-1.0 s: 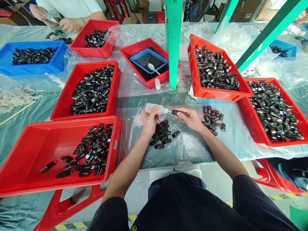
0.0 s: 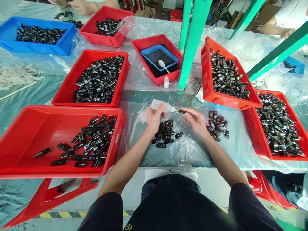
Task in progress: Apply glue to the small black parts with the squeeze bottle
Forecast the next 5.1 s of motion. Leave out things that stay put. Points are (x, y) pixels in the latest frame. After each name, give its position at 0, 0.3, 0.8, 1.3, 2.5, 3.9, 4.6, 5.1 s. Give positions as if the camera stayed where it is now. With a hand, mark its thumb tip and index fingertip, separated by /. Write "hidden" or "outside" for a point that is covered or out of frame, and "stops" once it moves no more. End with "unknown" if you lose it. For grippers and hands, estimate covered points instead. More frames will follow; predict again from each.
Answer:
translucent squeeze glue bottle: (162, 106) (162, 105) (162, 106) (162, 106) (162, 106) (155, 102) stops
small black plastic part: (183, 112) (184, 111) (184, 111) (184, 112) (185, 112) (169, 128) hidden hidden
small black plastic part: hidden hidden hidden hidden hidden hidden (213, 115) (205, 114)
left hand: (165, 102)/(165, 106) (165, 102)/(166, 106) (164, 101)/(166, 107) (164, 102)/(166, 109) (166, 102)/(167, 109) (157, 95)/(158, 105) (155, 95)/(156, 104) (154, 96)/(156, 104)
right hand: (184, 113)/(179, 110) (183, 114)/(182, 108) (183, 115)/(182, 109) (183, 115)/(182, 110) (183, 115)/(183, 110) (167, 131)/(164, 126) (213, 119)/(215, 118) (202, 116)/(201, 115)

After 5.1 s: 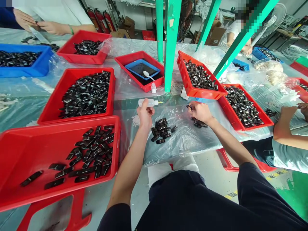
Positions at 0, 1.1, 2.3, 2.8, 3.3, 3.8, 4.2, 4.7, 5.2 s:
translucent squeeze glue bottle: (148, 103) (150, 104) (154, 104) (154, 104) (155, 105) (156, 106) stops
small black plastic part: (191, 107) (183, 102) (185, 106) (183, 105) (175, 108) stops
left hand: (148, 97)/(149, 105) (151, 98)/(150, 104) (155, 99)/(154, 106) (155, 99)/(155, 106) (154, 99)/(156, 106) (157, 100)/(158, 106) (160, 101)/(160, 106) stops
right hand: (189, 109)/(188, 109) (182, 102)/(184, 106) (179, 103)/(182, 109) (183, 99)/(181, 107) (175, 108)/(172, 108) (175, 109)/(171, 110) (176, 108)/(171, 110) stops

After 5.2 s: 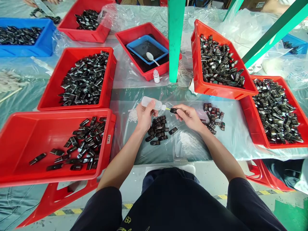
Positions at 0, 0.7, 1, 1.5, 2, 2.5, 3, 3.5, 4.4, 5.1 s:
translucent squeeze glue bottle: (153, 103) (153, 103) (151, 103) (151, 103) (151, 103) (151, 103) (148, 102) (142, 100) stops
small black plastic part: (175, 110) (175, 110) (175, 108) (175, 108) (176, 108) (176, 108) (178, 106) (161, 124) hidden hidden
left hand: (154, 99)/(157, 104) (155, 100)/(156, 104) (151, 99)/(155, 103) (151, 99)/(156, 104) (152, 99)/(155, 105) (152, 99)/(155, 104) (148, 96)/(152, 103) (138, 89)/(146, 101) stops
right hand: (176, 109)/(171, 111) (177, 109)/(170, 110) (175, 111)/(172, 106) (174, 111)/(174, 107) (174, 111)/(174, 107) (175, 111)/(175, 107) (176, 109)/(177, 104) (159, 128)/(156, 124) (201, 105)/(205, 106) (198, 108)/(200, 106)

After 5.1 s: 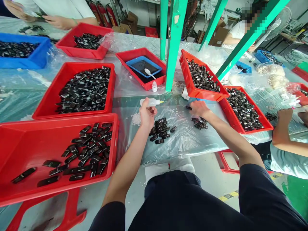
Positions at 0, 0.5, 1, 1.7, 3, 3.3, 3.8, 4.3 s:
translucent squeeze glue bottle: (150, 103) (149, 102) (149, 101) (149, 102) (158, 104) stops
small black plastic part: (189, 107) (181, 103) (186, 107) (186, 106) (176, 111) stops
left hand: (147, 93)/(151, 103) (145, 92)/(150, 103) (145, 92)/(150, 102) (145, 93)/(150, 102) (161, 100)/(160, 106) stops
right hand: (191, 109)/(192, 108) (178, 106)/(181, 104) (182, 107)/(180, 109) (181, 104)/(181, 110) (177, 111)/(173, 114) stops

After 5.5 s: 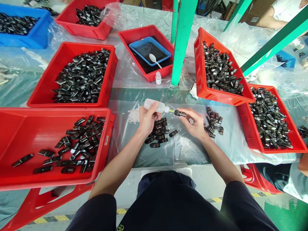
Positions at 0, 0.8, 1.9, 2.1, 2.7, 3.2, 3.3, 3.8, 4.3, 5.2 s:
translucent squeeze glue bottle: (156, 106) (157, 107) (158, 106) (158, 106) (144, 100) (138, 99) (138, 99) (141, 99) (143, 100) (144, 99)
small black plastic part: (180, 114) (181, 112) (182, 111) (182, 111) (176, 117) (158, 124) (158, 123) hidden hidden hidden
small black plastic part: hidden hidden hidden hidden hidden hidden hidden hidden (201, 123) (191, 111)
left hand: (158, 101)/(159, 109) (160, 102)/(161, 109) (160, 102)/(162, 108) (159, 101)/(162, 108) (141, 89)/(148, 102) (132, 86)/(144, 101) (131, 86)/(143, 101) (135, 87)/(144, 100) (140, 88)/(146, 102) (138, 88)/(147, 100)
right hand: (179, 116)/(175, 111) (181, 114)/(177, 110) (179, 115)/(178, 109) (179, 114)/(179, 109) (173, 120)/(174, 117) (155, 126)/(155, 124) (156, 125)/(155, 123) (213, 118)/(212, 116) (199, 124)/(199, 123) (185, 108)/(188, 114)

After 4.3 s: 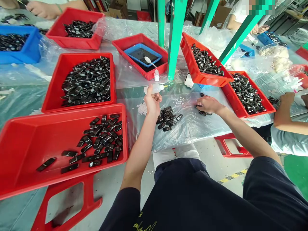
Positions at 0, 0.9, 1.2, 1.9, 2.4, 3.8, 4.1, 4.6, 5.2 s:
translucent squeeze glue bottle: (154, 89) (154, 89) (154, 88) (162, 90) (163, 91) stops
small black plastic part: (198, 106) (189, 97) (189, 91) (182, 96) (182, 97) (183, 99) (182, 99) (182, 97) (183, 95)
left hand: (151, 79)/(155, 91) (149, 80)/(155, 90) (151, 80)/(156, 90) (164, 83)/(165, 93) (165, 85)/(166, 94) (170, 87)/(168, 94) (170, 88)/(168, 94) (168, 88)/(167, 94) (167, 86)/(167, 93)
right hand: (198, 107)/(197, 106) (184, 96)/(187, 101) (189, 89)/(187, 95) (183, 97)/(178, 99) (183, 97)/(179, 99) (184, 97)/(178, 101) (183, 97)/(178, 101) (184, 96)/(178, 99) (183, 97)/(181, 94)

